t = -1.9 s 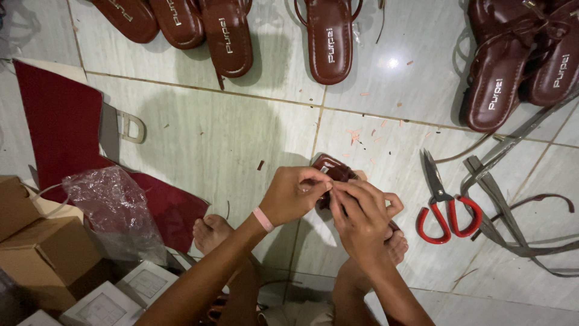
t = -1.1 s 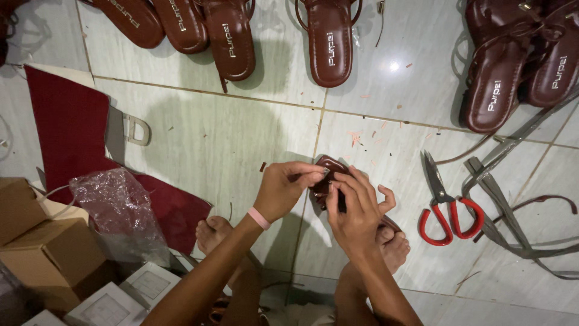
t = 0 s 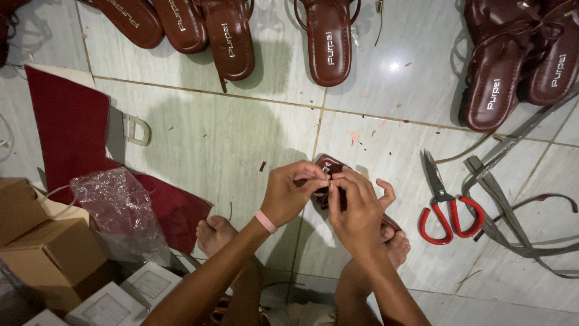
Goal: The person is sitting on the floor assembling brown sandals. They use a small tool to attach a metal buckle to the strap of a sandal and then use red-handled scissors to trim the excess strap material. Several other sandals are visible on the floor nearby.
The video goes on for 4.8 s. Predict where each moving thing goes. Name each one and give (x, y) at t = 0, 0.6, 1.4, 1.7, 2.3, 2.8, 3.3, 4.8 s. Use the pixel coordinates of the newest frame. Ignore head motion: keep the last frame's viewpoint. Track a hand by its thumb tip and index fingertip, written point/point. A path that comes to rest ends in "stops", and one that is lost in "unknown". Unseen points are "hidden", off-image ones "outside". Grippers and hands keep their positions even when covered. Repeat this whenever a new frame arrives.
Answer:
left hand: (324, 181)/(324, 177) (327, 187)/(324, 185) (326, 186)/(315, 191) (329, 184)/(316, 191) (332, 185)/(317, 191) (332, 184)/(317, 190) (333, 187)/(330, 179) (327, 183)/(328, 181)
right hand: (331, 185)/(336, 181) (337, 192)/(338, 188) (334, 189)/(340, 183) (334, 194)/(339, 188) (337, 195)/(341, 188) (335, 195)/(342, 189) (338, 199)/(344, 188) (343, 194)/(345, 188)

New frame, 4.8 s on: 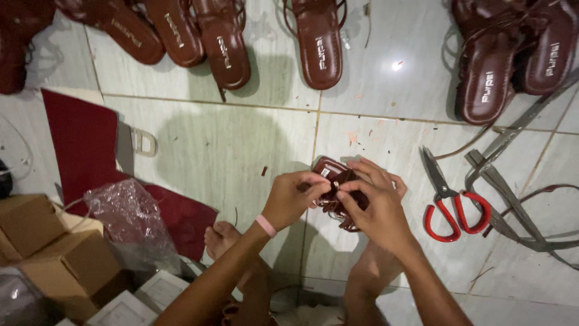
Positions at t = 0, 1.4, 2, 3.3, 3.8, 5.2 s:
left hand: (326, 187)/(327, 185) (329, 184)/(330, 177) (327, 192)/(337, 177) (334, 183)/(333, 182) (332, 189)/(328, 188) (335, 183)/(328, 187)
right hand: (341, 197)/(344, 191) (331, 197)/(334, 181) (340, 199)/(338, 184) (338, 196)/(341, 189) stops

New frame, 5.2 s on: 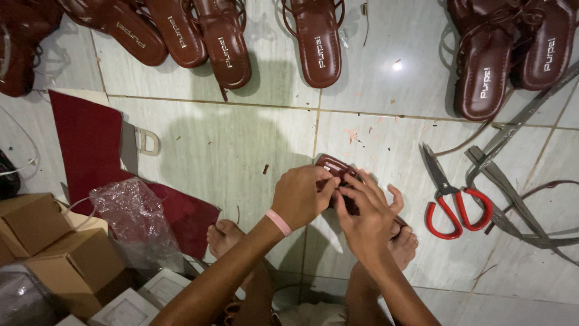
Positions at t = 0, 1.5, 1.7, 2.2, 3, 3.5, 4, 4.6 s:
left hand: (336, 183)/(330, 187) (343, 184)/(335, 190) (340, 182)/(336, 180) (346, 187)/(340, 176) (347, 186)/(341, 183) (346, 192)/(347, 177) (339, 186)/(347, 174) (327, 187)/(343, 165)
right hand: (338, 196)/(342, 191) (344, 202)/(345, 190) (341, 194)/(346, 190) (341, 195)/(348, 183) (352, 194)/(354, 184) (352, 196)/(353, 187) (354, 196)/(354, 186) (347, 196)/(352, 186)

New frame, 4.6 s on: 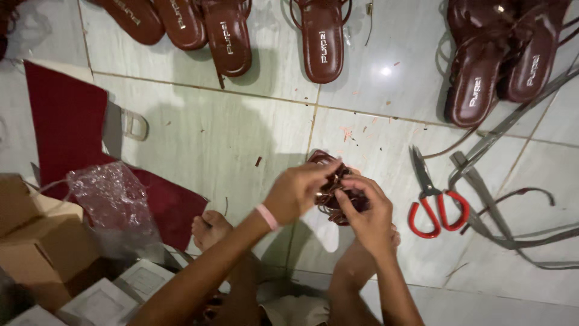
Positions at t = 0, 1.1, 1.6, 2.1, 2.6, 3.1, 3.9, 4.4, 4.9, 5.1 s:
brown strappy sandal: (340, 188) (328, 188) (325, 194) (326, 193) (324, 192) (326, 191) (328, 187) (328, 185) stops
left hand: (321, 183)/(338, 161) (275, 189)/(279, 183) (312, 183)/(314, 168) (314, 180)/(315, 171) (316, 179)/(318, 174) (318, 179)/(318, 166) (322, 179)/(323, 180) (328, 181)/(326, 183) stops
right hand: (340, 192)/(345, 182) (350, 185)/(349, 175) (332, 183)/(325, 175) (336, 181)/(335, 174) (337, 180)/(336, 174) (339, 180)/(338, 173) (340, 177)/(339, 171) (338, 181)/(339, 175) (342, 181)/(345, 178) (342, 181)/(345, 177)

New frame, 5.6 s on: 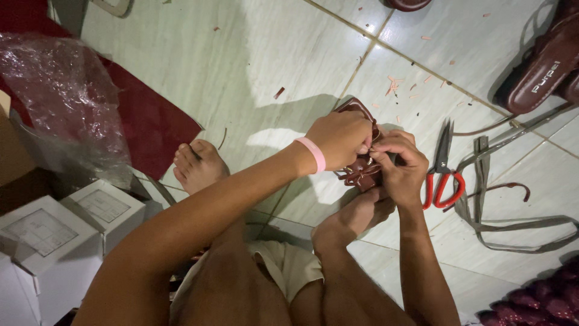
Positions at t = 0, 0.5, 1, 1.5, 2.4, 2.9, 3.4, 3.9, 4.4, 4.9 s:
left hand: (362, 150)/(362, 148) (361, 150)/(361, 149) (358, 148)/(362, 144) (363, 153)/(366, 143) (363, 152)/(368, 139) (362, 147)/(365, 151) (365, 146)/(365, 150) (364, 150)/(364, 150) (362, 153)/(368, 135) (363, 155)/(366, 148)

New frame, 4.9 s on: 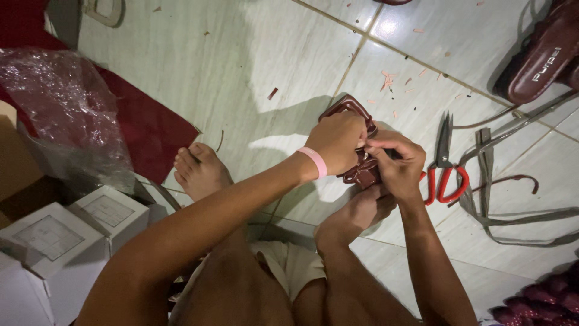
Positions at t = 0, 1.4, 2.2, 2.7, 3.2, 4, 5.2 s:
red-handled scissors: (442, 163) (442, 163) (440, 160) (437, 158) (437, 175) (446, 203) (423, 166)
left hand: (357, 150)/(359, 142) (363, 144)/(361, 139) (350, 136)/(370, 126) (365, 138)/(369, 137) (362, 134)/(374, 136) (367, 144)/(368, 134) (354, 160)/(373, 158)
right hand: (369, 145)/(371, 141) (372, 137)/(371, 129) (422, 181)/(452, 168) (421, 179)/(446, 166) (425, 186)/(438, 175) (469, 235)/(423, 226) (398, 170)/(394, 166)

